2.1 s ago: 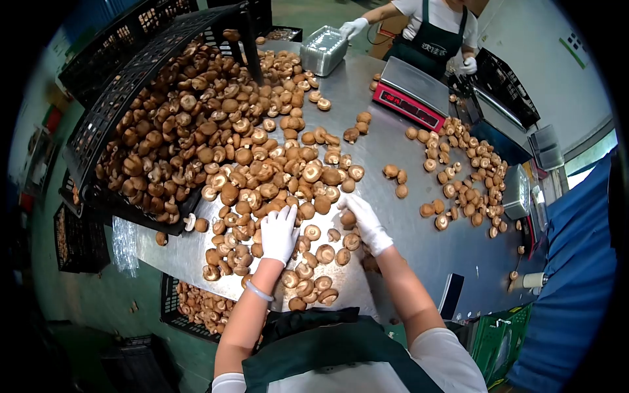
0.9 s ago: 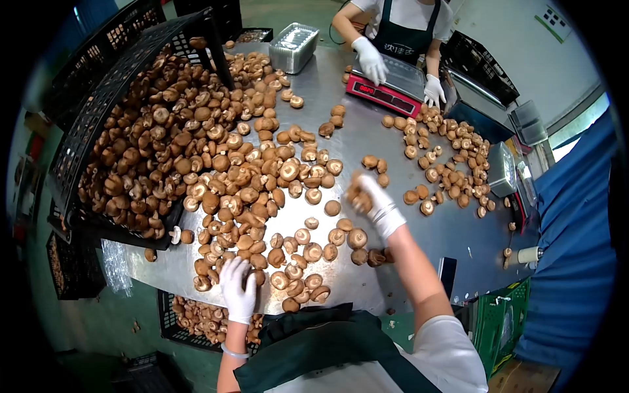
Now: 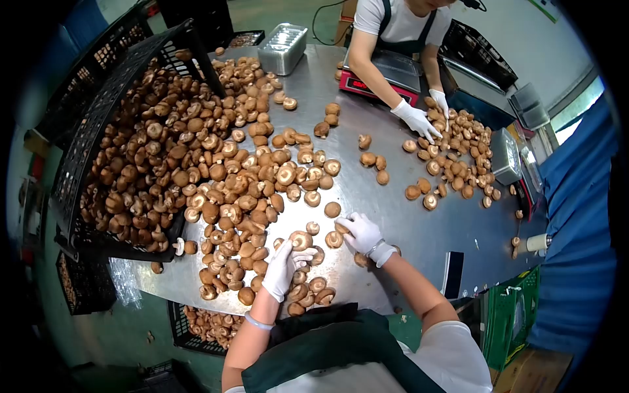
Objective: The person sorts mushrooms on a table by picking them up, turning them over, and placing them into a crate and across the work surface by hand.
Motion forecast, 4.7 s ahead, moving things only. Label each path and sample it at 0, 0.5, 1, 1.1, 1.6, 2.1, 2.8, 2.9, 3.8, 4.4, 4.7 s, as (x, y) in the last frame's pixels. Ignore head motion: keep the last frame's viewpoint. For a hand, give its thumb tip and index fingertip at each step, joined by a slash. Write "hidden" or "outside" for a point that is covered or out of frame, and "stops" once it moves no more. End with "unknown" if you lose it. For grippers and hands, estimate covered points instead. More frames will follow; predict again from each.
mushroom with pale underside: (301, 241) (210, 293) hidden hidden hidden hidden hidden hidden hidden hidden hidden
handful of flat mushrooms: (311, 292) (311, 292) (311, 292) (311, 292) (311, 292) (310, 297) (243, 333) hidden hidden hidden hidden
left hand: (290, 242)/(305, 240) (199, 298)/(211, 288) (299, 304)/(288, 289) (297, 301)/(288, 288) (272, 295)/(276, 290) (301, 318)/(297, 297) (233, 344)/(226, 324) (226, 335)/(217, 319) (252, 248)/(244, 244) (297, 256)/(292, 229) (298, 277)/(296, 255)
right hand: (346, 235)/(338, 221) (374, 170)/(369, 172) (295, 270)/(292, 258) (300, 262)/(297, 251) (298, 281)/(290, 258) (329, 297)/(320, 269) (271, 329)/(254, 309) (300, 293)/(293, 269) (276, 211)/(274, 178) (313, 250)/(300, 230) (329, 240)/(319, 221)

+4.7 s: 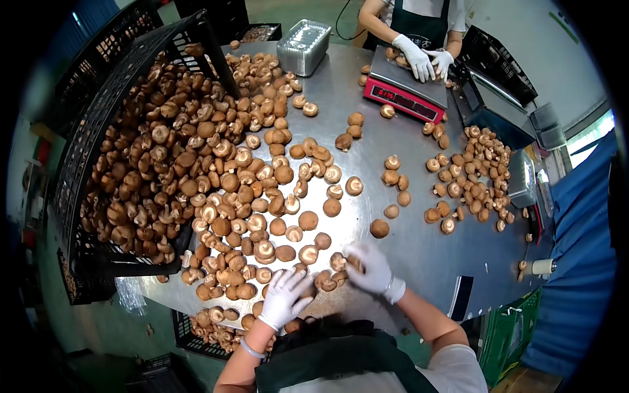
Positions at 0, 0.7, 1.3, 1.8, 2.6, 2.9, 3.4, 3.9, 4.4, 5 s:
brown mushroom with short stem: hidden hidden hidden hidden hidden hidden hidden (331, 267) (331, 267) (295, 281)
handful of brown mushrooms: hidden hidden hidden hidden (311, 221) (314, 224) (311, 248) (341, 227) hidden hidden
left hand: (312, 301)/(312, 278) (287, 276)/(283, 263) (295, 250)/(299, 238) (320, 252)/(321, 237) (285, 245)/(283, 233) (262, 254)/(269, 246) (278, 280)/(277, 273) (301, 267)/(302, 258) (333, 274)/(325, 252) (280, 274)/(289, 256)
right hand: (348, 268)/(339, 249) (318, 258)/(313, 240) (369, 232)/(374, 210) (342, 270)/(324, 249) (319, 234)/(308, 211) (320, 231)/(305, 219) (308, 255)/(299, 237) (360, 211)/(335, 209) (430, 200)/(420, 194) (412, 255)/(412, 247)

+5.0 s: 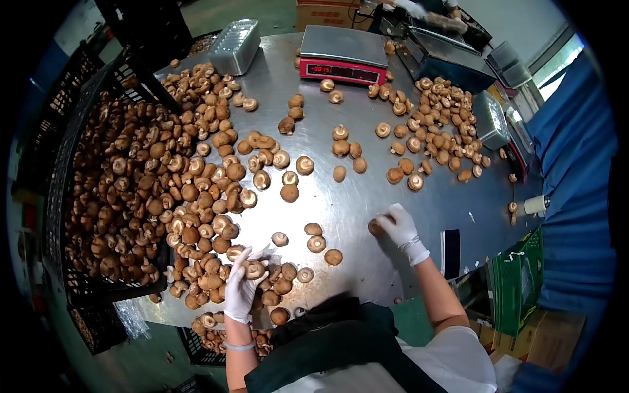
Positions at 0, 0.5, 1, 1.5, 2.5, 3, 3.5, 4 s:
dark brown mushroom: (376, 227) (335, 248) hidden hidden hidden hidden hidden hidden
brown mushroom with short stem: (255, 269) (262, 263) (246, 274) (265, 291) (220, 342) hidden hidden hidden
left hand: (242, 266)/(250, 248) (248, 261)/(258, 244) (229, 269)/(241, 261) (251, 277)/(269, 272) (203, 331)/(229, 323) (202, 301)/(187, 290) (211, 178)/(194, 162) (218, 211)/(219, 194)
right hand: (378, 220)/(377, 212) (333, 270)/(328, 251) (390, 157)/(397, 135) (314, 232)/(300, 224) (251, 338)/(233, 319) (271, 226)/(263, 215) (236, 153)/(237, 139) (244, 185)/(237, 182)

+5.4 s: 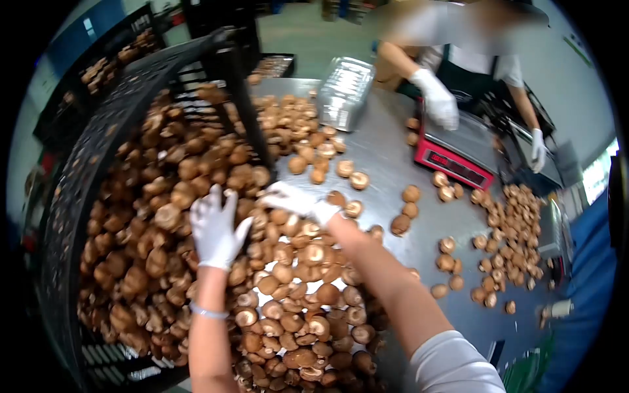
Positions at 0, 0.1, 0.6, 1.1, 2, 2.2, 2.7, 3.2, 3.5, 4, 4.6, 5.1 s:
bunch of round mushrooms: (449, 263) (449, 263) (449, 263) (449, 263) (449, 263) (447, 270) (442, 286) (450, 289) (459, 293) (485, 305) (514, 272) hidden
left hand: (247, 219)/(230, 193) (254, 234)/(242, 206) (266, 323)/(252, 299) (256, 338)/(247, 321) (285, 283)/(281, 265) (270, 348)/(262, 327) (300, 392)/(294, 377) outside outside/(380, 390) (469, 377)/(470, 367) outside/(413, 384) outside
right hand: (264, 203)/(265, 196) (261, 215)/(259, 203) (276, 315)/(271, 290) (417, 215)/(421, 200) (314, 305)/(311, 285) (420, 251)/(427, 227) (433, 303)/(437, 285) (444, 304)/(450, 286) (464, 286)/(456, 281) (503, 289)/(484, 292) (514, 280)/(513, 276) (371, 343)/(361, 318)

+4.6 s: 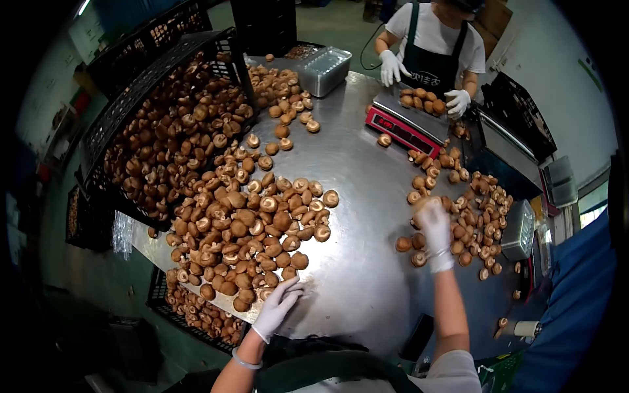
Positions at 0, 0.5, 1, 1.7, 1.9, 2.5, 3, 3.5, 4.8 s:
handful of dark mushrooms: hidden hidden hidden hidden (293, 285) (293, 285) (293, 285) (305, 294) hidden
left hand: (298, 296)/(300, 282) (187, 298)/(190, 291) (289, 287)/(279, 265) (240, 248)/(255, 244) (193, 277)/(203, 270) (299, 265)/(285, 261) (284, 257)/(289, 242) (289, 290)/(285, 266) (289, 330)/(288, 316)
right hand: (420, 214)/(419, 209) (280, 233)/(278, 209) (318, 275)/(314, 262) (291, 236)/(285, 216) (302, 240)/(293, 225) (372, 223)/(365, 214) (340, 223)/(347, 212) (315, 283)/(295, 270) (280, 282)/(279, 262)

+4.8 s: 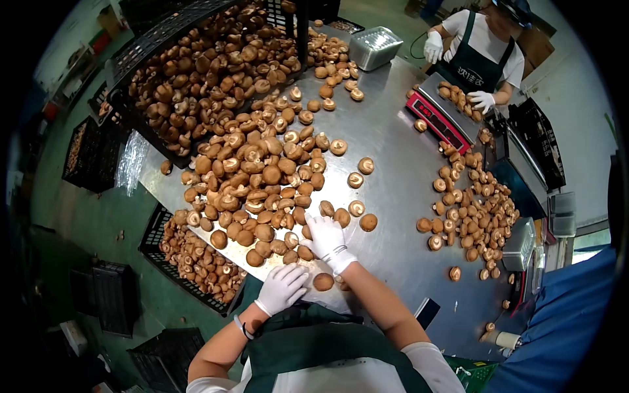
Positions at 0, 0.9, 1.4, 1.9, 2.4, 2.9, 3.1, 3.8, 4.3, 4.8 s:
brown mushroom: hidden hidden hidden hidden hidden hidden hidden (241, 239) (210, 242) (235, 251)
handful of pale-bottomed mushrooms: hidden hidden hidden hidden hidden (287, 245) (287, 245) (271, 250) (231, 233) (265, 245)
left hand: (306, 291)/(308, 276) (276, 244)/(264, 229) (259, 258)/(248, 249) (231, 260)/(240, 251) (199, 270)/(192, 262) (279, 279)/(276, 275) (318, 299)/(310, 276) (209, 275)/(200, 262) (217, 246)/(208, 236) (229, 255)/(236, 243)
right hand: (303, 239)/(307, 218) (313, 234)/(310, 221) (344, 236)/(335, 210) (265, 246)/(254, 236) (270, 253)/(265, 225) (403, 207)/(409, 193) (310, 268)/(313, 258) (272, 261)/(266, 246) (238, 247)/(232, 231) (263, 243)/(254, 226)

